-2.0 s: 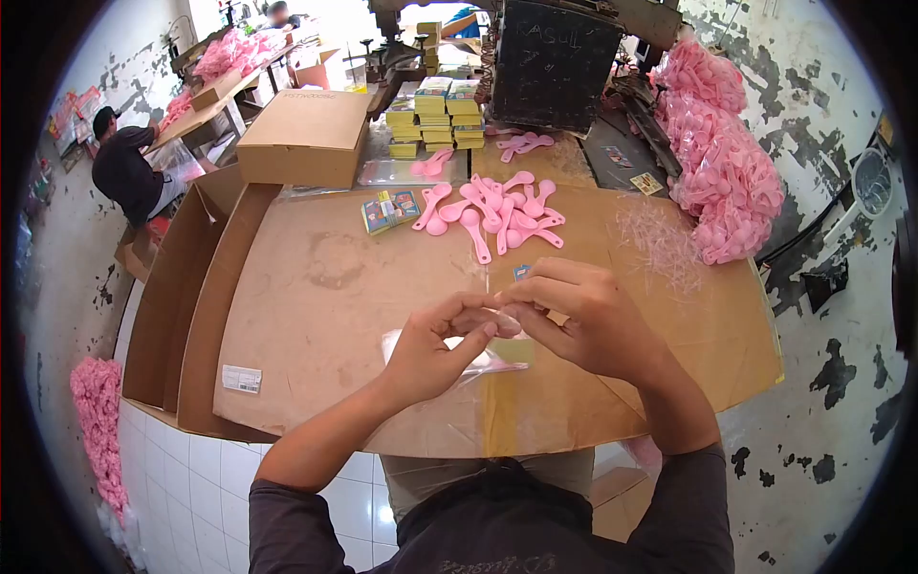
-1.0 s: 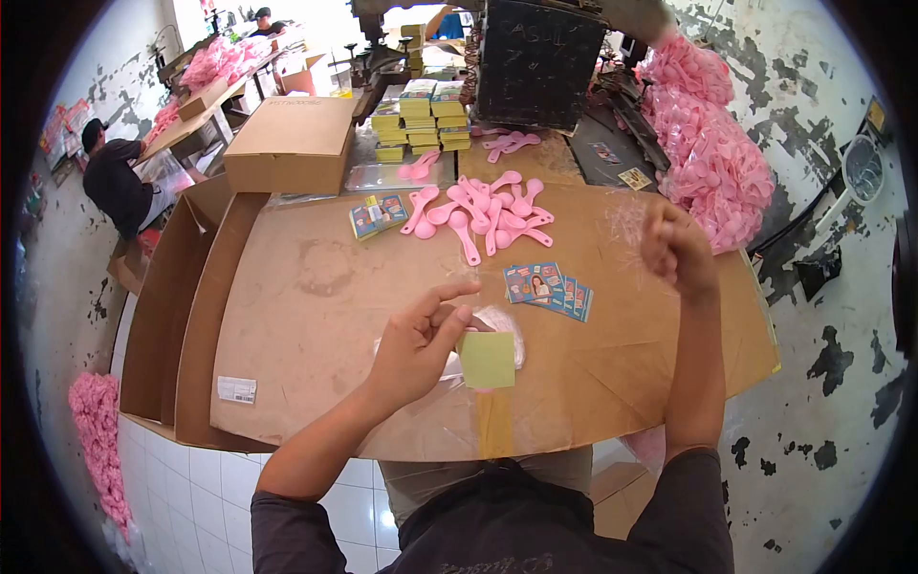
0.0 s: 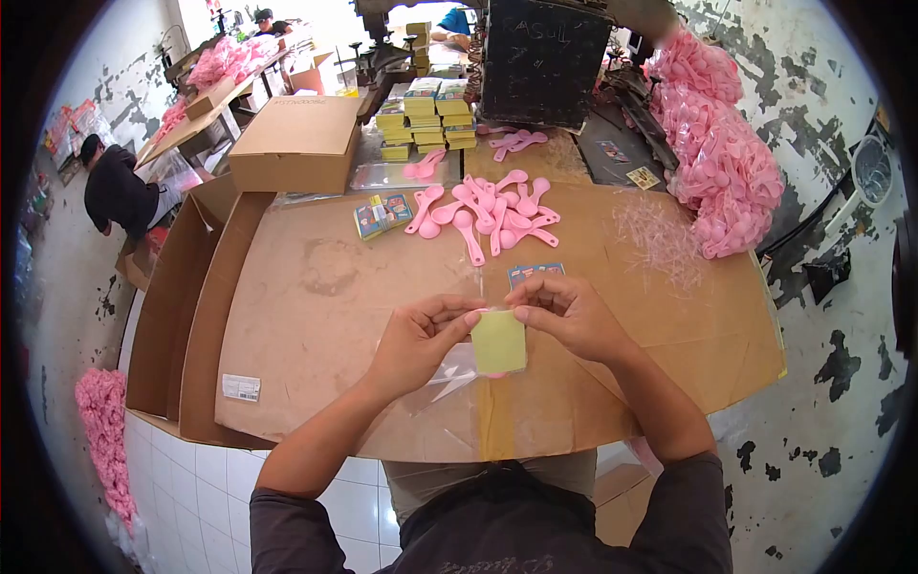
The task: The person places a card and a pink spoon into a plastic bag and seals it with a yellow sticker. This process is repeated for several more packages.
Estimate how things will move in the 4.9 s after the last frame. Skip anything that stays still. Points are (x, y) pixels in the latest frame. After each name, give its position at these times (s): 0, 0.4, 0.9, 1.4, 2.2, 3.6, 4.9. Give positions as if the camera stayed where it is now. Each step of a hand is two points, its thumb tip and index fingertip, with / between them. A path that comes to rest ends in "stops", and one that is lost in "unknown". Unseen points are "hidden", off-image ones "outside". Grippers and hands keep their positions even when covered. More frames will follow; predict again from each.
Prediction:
clear bag with card and pink spoon: (499, 342) (499, 343) (501, 352) (502, 344) (180, 235) hidden hidden
clear plastic bag: hidden hidden hidden hidden (449, 359) (457, 341) (468, 344)
blue picture card with yellow back: (532, 273) (532, 273) (532, 273) (532, 273) (532, 273) (526, 295) (518, 318)
left hand: (473, 317)/(480, 301) (471, 316)/(482, 301) (467, 318)/(481, 311) (474, 320)/(485, 304) (217, 243)/(234, 219) (461, 314)/(459, 293) (481, 337)/(485, 301)
right hand: (518, 313)/(507, 301) (522, 310)/(514, 303) (529, 316)/(518, 312) (528, 319)/(514, 295) (562, 288)/(563, 261) (545, 290)/(541, 272) (538, 302)/(537, 275)

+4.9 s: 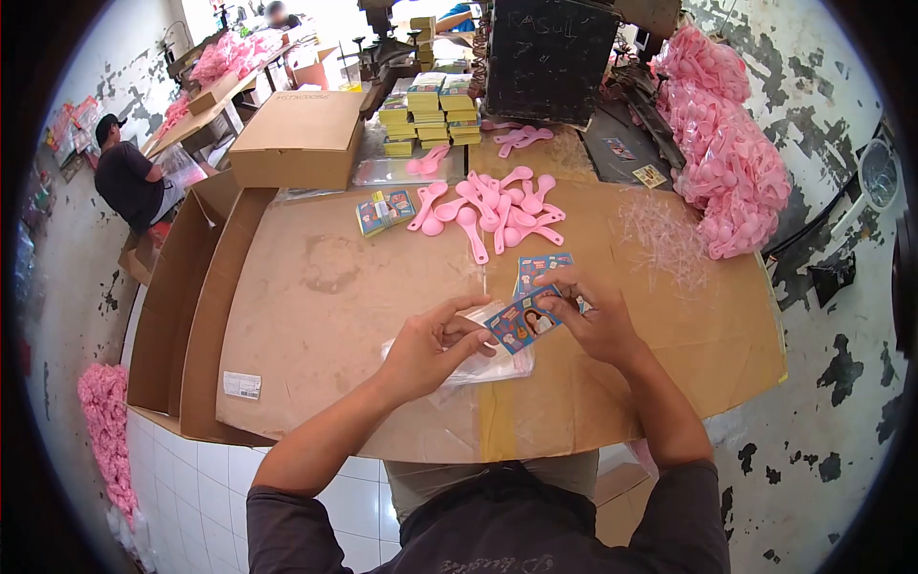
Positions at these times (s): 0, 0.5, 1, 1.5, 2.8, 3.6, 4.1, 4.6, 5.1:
clear plastic bag: (470, 344) (477, 363) (467, 348) (471, 366) (492, 376) (493, 370) (491, 359) (497, 353) (500, 348)
blue picture card with yellow back: (522, 320) (482, 361) (467, 344) (474, 363) (491, 385) (492, 377) (491, 366) (497, 360) (501, 352)
pink plastic spoon: (539, 231) (539, 231) (551, 224) (514, 307) (483, 419) (492, 379) (490, 369) (497, 363) (501, 357)
left hand: (484, 338)/(488, 301) (485, 338)/(491, 306) (469, 317)/(477, 300) (483, 331)/(493, 315) (484, 337)/(491, 313) (485, 327)/(490, 303) (468, 312)/(480, 314) (471, 313)/(486, 301) (477, 328)/(486, 312)
right hand: (542, 303)/(542, 276) (523, 312)/(523, 308) (572, 214)/(571, 204) (545, 276)/(536, 269) (507, 326)/(503, 308) (689, 240)/(683, 222) (514, 329)/(506, 310) (516, 313)/(508, 307) (522, 321)/(513, 312)

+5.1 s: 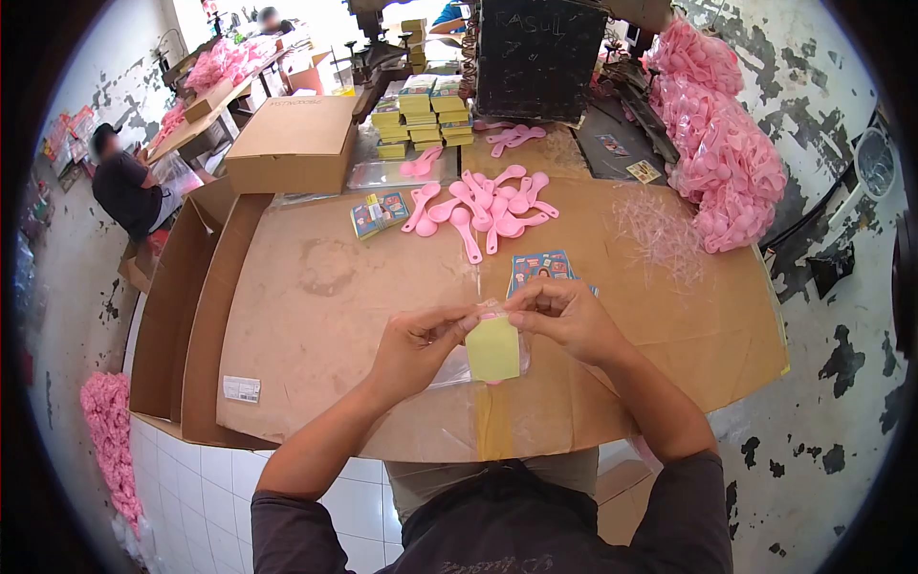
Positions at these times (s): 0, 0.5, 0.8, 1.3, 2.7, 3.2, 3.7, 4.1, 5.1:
clear plastic bag: hidden hidden hidden hidden (460, 344) (436, 331) (444, 337) (449, 352) (457, 354)
blue picture card with yellow back: (538, 268) (538, 268) (538, 268) (538, 268) (536, 276) (494, 336) (517, 290) (513, 295) (504, 323)
left hand: (470, 326)/(479, 311) (463, 332)/(480, 319) (462, 330)/(480, 319) (473, 330)/(483, 319) (463, 326)/(455, 314) (436, 300)/(441, 289) (461, 319)/(461, 301) (464, 321)/(466, 301) (475, 343)/(480, 304)
right hand: (514, 319)/(505, 310) (518, 324)/(509, 318) (522, 320)/(512, 320) (517, 321)/(505, 308) (557, 280)/(556, 268) (514, 328)/(507, 316) (539, 285)/(535, 267) (537, 287)/(529, 273) (517, 307)/(507, 284)

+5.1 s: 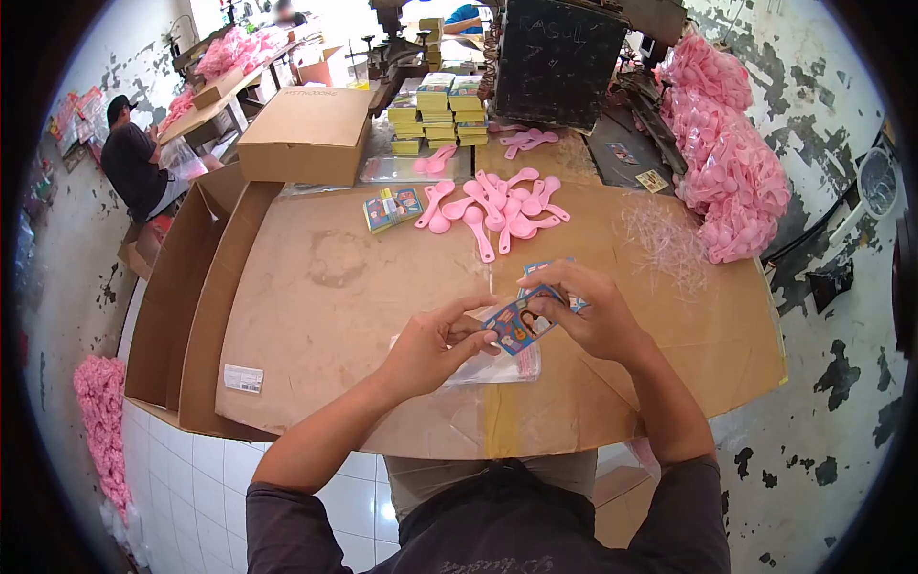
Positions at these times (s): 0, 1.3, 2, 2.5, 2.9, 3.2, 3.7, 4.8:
clear plastic bag: (470, 350) (470, 348) (479, 376) (526, 344) (494, 369) (488, 374) (489, 363) (504, 342)
blue picture card with yellow back: (521, 320) (473, 345) (476, 382) (522, 346) (492, 380) (485, 387) (488, 371) (504, 346)
pink plastic spoon: (536, 225) (539, 284) (481, 369) (528, 345) (500, 358) (497, 359) (491, 361) (501, 342)
left hand: (489, 340)/(496, 301) (485, 329)/(484, 297) (493, 354)/(509, 328) (498, 381)/(513, 306) (494, 331)/(504, 294) (494, 343)/(497, 298) (488, 325)/(498, 292) (483, 312)/(493, 300)
right hand: (533, 306)/(526, 282) (557, 288)/(543, 276) (544, 297)/(493, 274) (535, 320)/(538, 311) (530, 296)/(533, 278) (512, 316)/(517, 295) (655, 242)/(647, 245) (531, 310)/(521, 305)

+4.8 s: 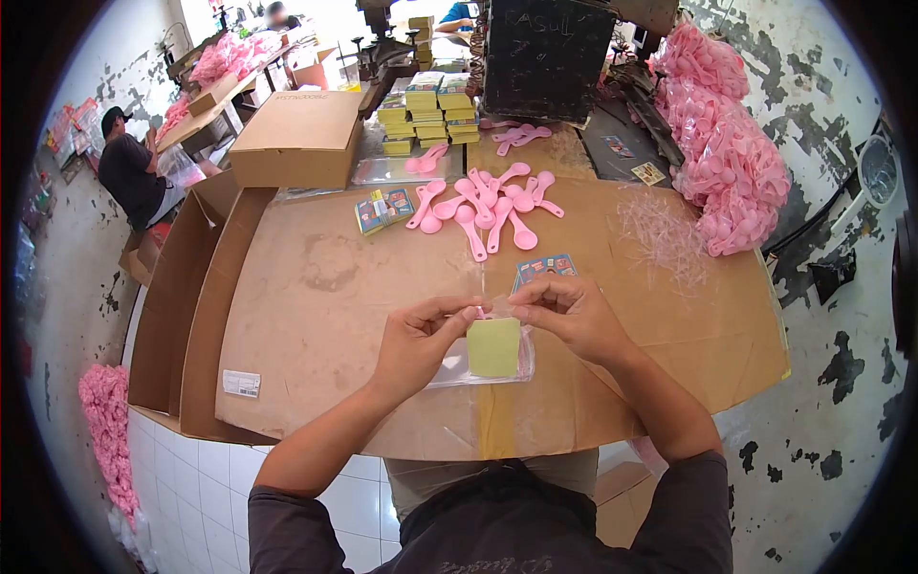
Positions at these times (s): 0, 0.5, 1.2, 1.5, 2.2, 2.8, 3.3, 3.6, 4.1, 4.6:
clear plastic bag: (493, 343) (500, 352) (492, 338) (484, 323) hidden hidden hidden hidden hidden hidden
blue picture card with yellow back: (493, 347) (500, 356) (492, 341) (485, 329) hidden hidden hidden hidden hidden hidden
blue picture card with yellow back: (542, 271) (542, 271) (542, 271) (544, 278) (546, 288) (543, 285) (508, 323) (478, 349) stops
pink plastic spoon: (521, 232) (521, 232) (521, 232) (521, 232) (521, 232) (521, 232) (521, 232) (521, 232) (528, 249) (522, 275)
left hand: (471, 313)/(482, 301) (466, 322)/(479, 307) (464, 310)/(471, 290) (460, 319)/(465, 299) (474, 330)/(465, 309) (472, 316)/(464, 280) (487, 340)/(485, 295) (486, 336)/(485, 293) (476, 320)/(480, 303) (480, 322)/(486, 299)
right hand: (520, 310)/(510, 305) (530, 312)/(516, 308) (520, 331)/(509, 313) (527, 309)/(512, 291) (566, 288)/(564, 261) (556, 282)/(553, 261) (524, 320)/(515, 296) (519, 319)/(513, 309) (540, 242)/(540, 234) (521, 257)/(513, 218)

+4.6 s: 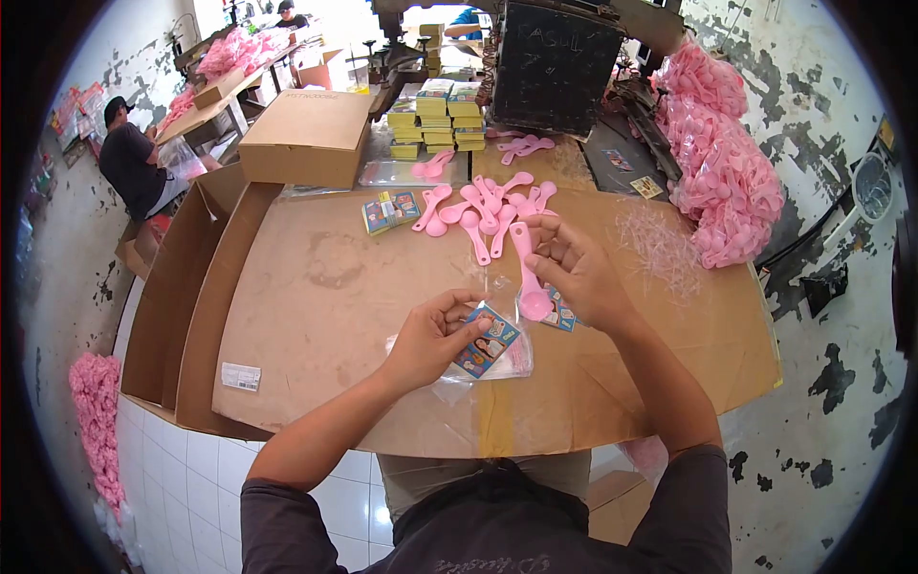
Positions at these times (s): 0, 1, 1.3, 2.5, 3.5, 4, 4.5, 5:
clear plastic bag: (478, 346) (511, 350) (518, 314) (506, 359) (509, 331) (504, 337) (507, 338) (504, 330)
blue picture card with yellow back: (482, 340) (514, 357) (518, 315) (507, 366) (510, 329) (506, 334) (509, 336) (504, 326)
pink plastic spoon: (529, 277) (508, 361) (521, 311) hidden (512, 352) (508, 354) (511, 357) (508, 348)
left hand: (486, 321)/(492, 300) (482, 325)/(496, 287) (504, 350)/(510, 296) (509, 327)/(512, 308) (488, 304)/(497, 291) (487, 306)/(496, 296) (482, 313)/(493, 301) (480, 308)/(490, 290)
right hand: (528, 260)/(521, 223) (530, 317)/(526, 310) (548, 306)/(543, 294) (577, 267)/(588, 257) (526, 308)/(517, 293) (528, 307)/(521, 299) (540, 310)/(527, 305) (527, 323)/(516, 298)

